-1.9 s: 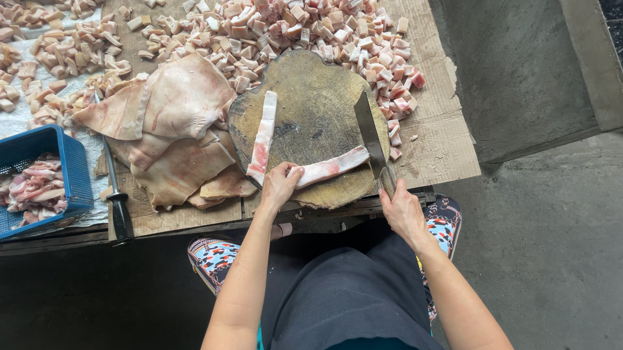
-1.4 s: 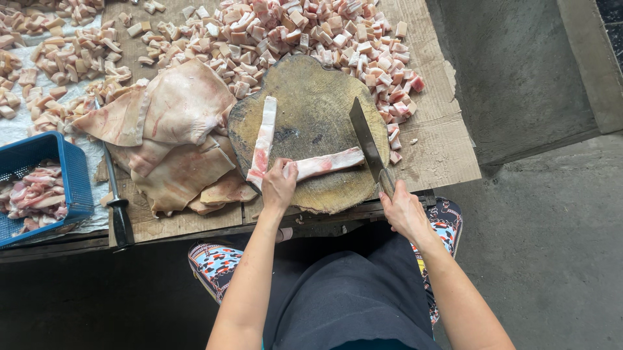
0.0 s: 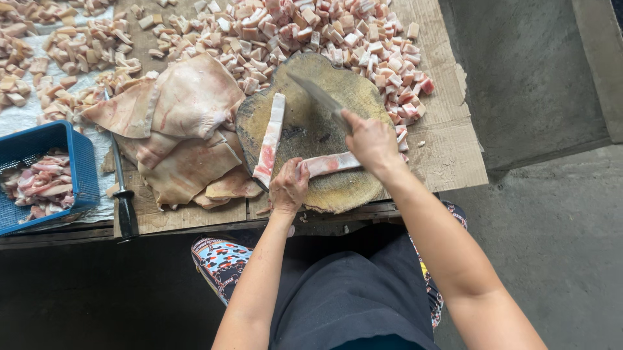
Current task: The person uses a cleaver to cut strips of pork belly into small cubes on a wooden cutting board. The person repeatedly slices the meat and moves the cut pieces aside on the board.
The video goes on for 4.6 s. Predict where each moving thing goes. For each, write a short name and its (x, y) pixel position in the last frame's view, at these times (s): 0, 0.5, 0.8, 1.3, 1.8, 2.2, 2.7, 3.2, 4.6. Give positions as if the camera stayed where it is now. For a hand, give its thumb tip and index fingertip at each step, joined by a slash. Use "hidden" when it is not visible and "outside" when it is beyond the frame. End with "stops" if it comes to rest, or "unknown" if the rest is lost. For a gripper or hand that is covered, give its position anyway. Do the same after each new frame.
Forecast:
steel cleaver: (321, 99) (353, 106) (372, 153) (393, 92) (373, 116) (361, 145) (353, 127) (396, 78) (389, 88)
long pork belly strip: (329, 164) (335, 165) (330, 164) (332, 170) (328, 170) (329, 170) (332, 168) (337, 167) (341, 172)
left hand: (304, 167)/(299, 161) (305, 166)/(300, 162) (302, 165)/(297, 164) (304, 175)/(298, 168) (304, 174)/(299, 167) (308, 174)/(303, 167) (315, 172)/(311, 165) (323, 171)/(318, 163) (330, 170)/(327, 164)
right hand: (352, 140)/(344, 112) (371, 160)/(383, 141) (383, 209)/(395, 197) (394, 177)/(405, 175) (388, 177)/(396, 176) (377, 192)/(387, 189) (366, 179)/(381, 176) (395, 167)/(405, 167) (381, 179)/(392, 176)

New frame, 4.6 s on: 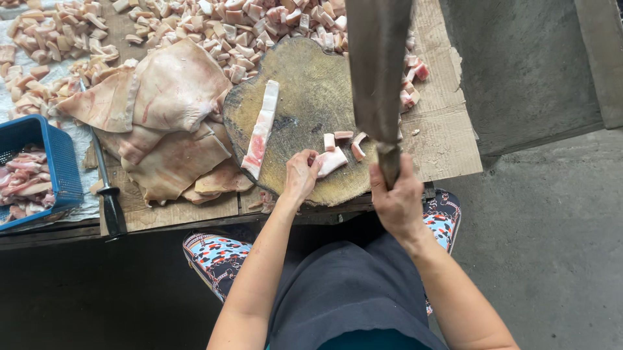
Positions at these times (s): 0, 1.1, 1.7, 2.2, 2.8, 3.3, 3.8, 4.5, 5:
steel cleaver: (378, 73) (339, 138) (327, 137) (353, 81) (349, 114) (354, 109) (343, 138) (362, 133) (365, 78)
long pork belly strip: (330, 161) (328, 161) (324, 162) (331, 164) (327, 167) (341, 137) hidden hidden hidden
long pork belly strip: (261, 128) (261, 128) (261, 128) (261, 128) (261, 128) (261, 128) (260, 124) (311, 156) (306, 173)
handful of pork cubes: hidden hidden hidden hidden hidden hidden (358, 122) (376, 112) (340, 141)
left hand: (319, 160)/(316, 153) (320, 162)/(316, 156) (320, 158)/(314, 154) (316, 162)/(312, 152) (330, 168)/(322, 157) (334, 141)/(320, 112) (269, 152)/(248, 139) (291, 160)/(291, 163) (279, 184)/(276, 180)
right hand: (372, 170)/(383, 166) (357, 188)/(369, 186) (348, 193)/(360, 187) (364, 182)/(376, 176) (366, 168)/(369, 174) (373, 180)/(382, 176) (367, 190)/(378, 185) (374, 184)/(387, 182) (374, 173)/(385, 169)

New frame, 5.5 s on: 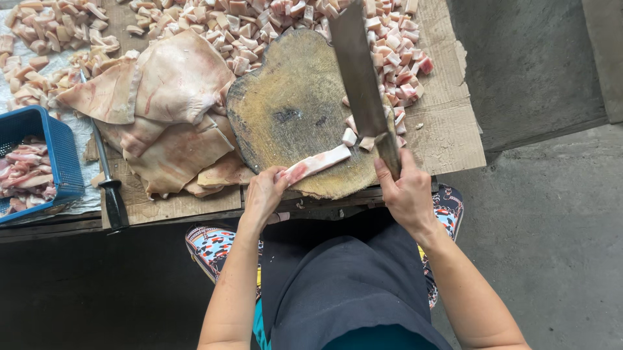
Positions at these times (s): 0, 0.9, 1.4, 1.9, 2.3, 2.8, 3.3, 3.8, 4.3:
steel cleaver: (360, 78) (333, 148) (331, 122) (372, 76) (333, 130) (325, 139) (317, 127) (336, 128) (318, 140)
left hand: (287, 177)/(284, 171) (293, 177)/(291, 168) (299, 174)/(296, 169) (305, 171)/(301, 168) (305, 168)/(301, 166) (308, 163)/(304, 160) (302, 162)/(300, 155) (312, 172)/(320, 160) (312, 170)/(305, 152)
right hand: (378, 167)/(387, 166) (354, 191)/(365, 186) (351, 186)/(364, 185) (370, 172)/(378, 173) (358, 185)/(370, 187) (348, 192)/(361, 190) (348, 191)/(360, 186) (358, 182)/(368, 182) (342, 193)/(357, 187)

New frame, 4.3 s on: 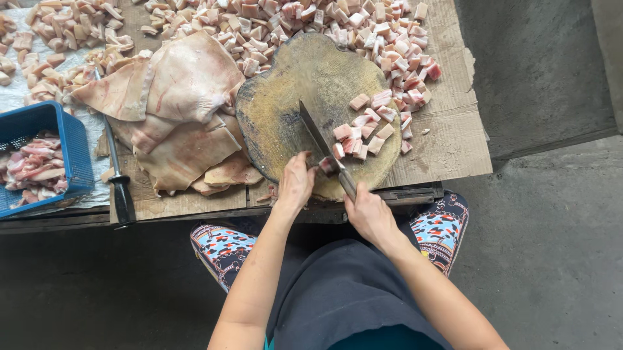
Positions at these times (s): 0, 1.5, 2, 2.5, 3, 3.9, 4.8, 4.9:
steel cleaver: (321, 141) (400, 107) (399, 110) (403, 109) (396, 113) (378, 131) (388, 129) (399, 127)
triangular pork belly slab: (117, 92) (117, 92) (117, 92) (117, 92) (117, 92) (117, 100) (229, 84) (288, 103)
handful of pork cubes: (366, 126) outside hidden hidden hidden hidden hidden hidden
left hand: (314, 170)/(308, 153) (346, 52)/(361, 25) (337, 119)/(328, 110) (323, 36)/(327, 41) (215, 91)/(211, 74) (160, 101)/(136, 89) (214, 82)/(215, 76) (252, 110)/(255, 105)
right hand: (344, 194)/(359, 189) (402, 160)/(411, 165) (401, 163)/(412, 162) (402, 163)/(415, 161) (400, 161)/(413, 158) (390, 181)/(402, 186) (392, 178)/(397, 185) (402, 179)/(408, 185)

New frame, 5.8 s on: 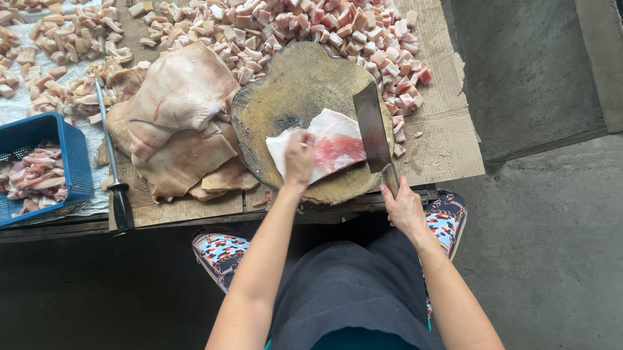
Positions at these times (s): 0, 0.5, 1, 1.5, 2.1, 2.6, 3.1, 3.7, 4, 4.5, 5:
steel cleaver: (373, 131) (336, 123) (289, 134) (283, 118) (289, 134) (286, 92) (297, 149) (312, 96) (305, 125) (306, 90) (306, 137)
triangular pork belly slab: (323, 148) (319, 152) (316, 150) (324, 146) (331, 149) (320, 150) (325, 146) (334, 152) (341, 145) (333, 141) (330, 139)
short white pork strip: hidden hidden hidden hidden hidden hidden hidden (270, 173) (260, 154) stops
left hand: (315, 136)/(315, 139) (241, 178)/(234, 151) (270, 158)/(256, 143) (279, 156)/(267, 139) (289, 150)/(279, 142) (282, 159)/(280, 149) (277, 161)/(270, 149) (276, 151)/(266, 134) (302, 144)/(292, 142) (299, 156)/(302, 146) (294, 157)/(291, 153)
right hand: (382, 186)/(395, 186) (356, 186)/(364, 183) (317, 185)/(328, 181) (308, 164)/(320, 165) (311, 180)/(324, 172) (319, 163)/(328, 160) (324, 201)/(337, 199) (331, 173)/(343, 168) (326, 174)/(339, 172) (334, 151)/(343, 153) (330, 192)/(344, 190)

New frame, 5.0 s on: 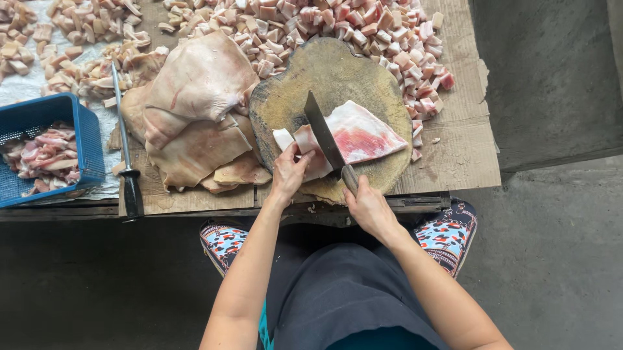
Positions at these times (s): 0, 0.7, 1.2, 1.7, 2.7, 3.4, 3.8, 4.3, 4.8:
steel cleaver: (325, 134) (414, 40) (339, 125) (326, 104) (338, 136) (342, 117) (335, 80) (355, 149) (358, 123)
triangular pork belly slab: (354, 138) (356, 146) (356, 146) (366, 153) (368, 147) (366, 149) (365, 162) (369, 155) (367, 149)
short white pork strip: (287, 144) (292, 157) (275, 133) stops
left hand: (311, 154)/(308, 149) (319, 188)/(315, 163) (315, 143)/(307, 127) (329, 160)/(326, 152) (299, 141)/(287, 111) (332, 139)/(325, 120) (337, 151)/(334, 139) (327, 155)/(338, 140) (334, 156)/(336, 147)
right hand: (346, 191)/(360, 190) (410, 124)/(411, 128) (352, 177)/(362, 177) (338, 156)/(350, 156) (356, 187)/(362, 190) (359, 172)/(371, 161) (345, 126)/(355, 127) (371, 199)/(382, 195) (374, 186)/(388, 183)

